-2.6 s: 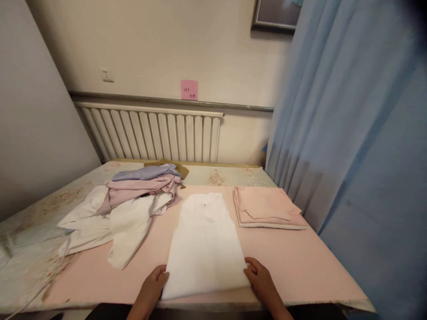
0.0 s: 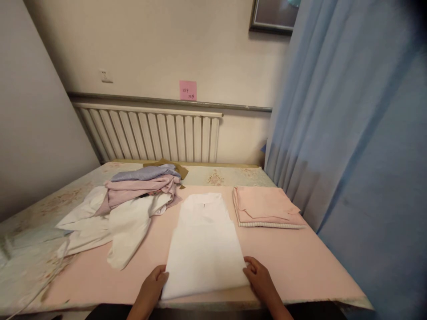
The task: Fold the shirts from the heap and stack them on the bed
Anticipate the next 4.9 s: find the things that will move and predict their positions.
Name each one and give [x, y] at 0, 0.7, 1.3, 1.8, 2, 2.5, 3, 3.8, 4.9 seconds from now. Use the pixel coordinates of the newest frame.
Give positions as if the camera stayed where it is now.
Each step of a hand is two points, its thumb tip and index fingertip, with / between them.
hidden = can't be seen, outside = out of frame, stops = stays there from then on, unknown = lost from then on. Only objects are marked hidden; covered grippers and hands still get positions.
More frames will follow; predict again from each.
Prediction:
left hand: [169, 271]/[170, 270] [199, 248]/[199, 234] [208, 241]/[207, 228] [209, 241]/[207, 228] [209, 241]/[208, 228] [208, 253]/[208, 238] [207, 260]/[209, 244] [203, 250]/[202, 235] [178, 296]/[184, 276]
right hand: [246, 268]/[242, 262] [246, 268]/[242, 262] [247, 271]/[242, 258] [246, 268]/[242, 258] [246, 268]/[242, 258] [247, 269]/[242, 260] [253, 262]/[249, 254] [214, 244]/[213, 232] [247, 291]/[237, 275]

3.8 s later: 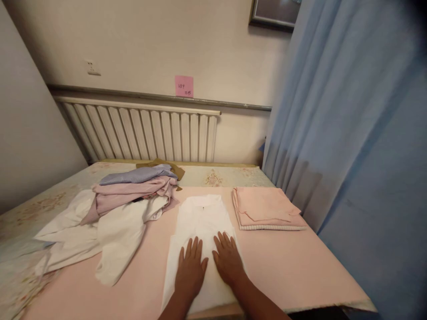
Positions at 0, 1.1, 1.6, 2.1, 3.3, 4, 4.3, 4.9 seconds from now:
white collared shirt: [205, 249] [205, 253] [205, 254] [206, 257] [207, 239] [204, 241] [204, 243] [203, 246]
left hand: [203, 258]/[202, 241] [178, 313]/[184, 290] [163, 312]/[182, 294] unknown
right hand: [215, 251]/[214, 237] [252, 301]/[241, 285] [255, 297]/[240, 288] [252, 274]/[246, 271] [225, 204]/[220, 201] [221, 203]/[219, 204] [222, 203]/[222, 207] [220, 203]/[218, 206]

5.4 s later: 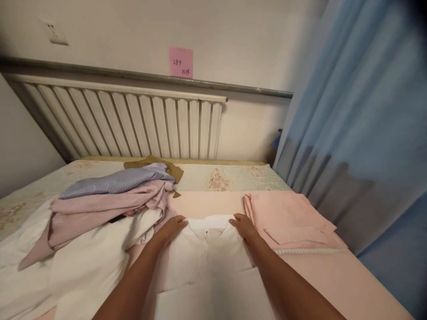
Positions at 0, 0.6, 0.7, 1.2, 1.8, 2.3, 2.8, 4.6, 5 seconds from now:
white collared shirt: [210, 278] [212, 280] [212, 280] [214, 291] [216, 311] outside outside [226, 297] [227, 301]
right hand: [231, 219]/[234, 224] [228, 231]/[226, 219] [222, 242]/[221, 226] [225, 259]/[222, 238] outside/[237, 306] outside outside [270, 300]/[271, 307] [285, 319]/outside

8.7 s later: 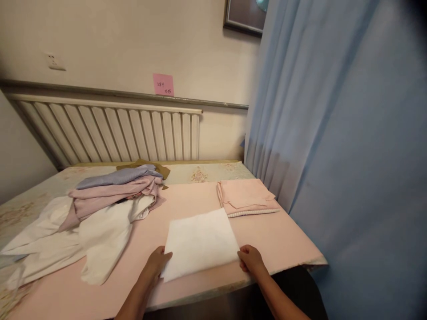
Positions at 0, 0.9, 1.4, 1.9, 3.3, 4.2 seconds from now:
white collared shirt: [200, 244] [198, 248] [198, 248] [195, 242] [244, 190] [247, 191]
left hand: [171, 253]/[172, 252] [168, 259]/[169, 257] [171, 258]/[169, 257] [173, 243]/[171, 245] [228, 194]/[228, 192] [217, 218]/[215, 216]

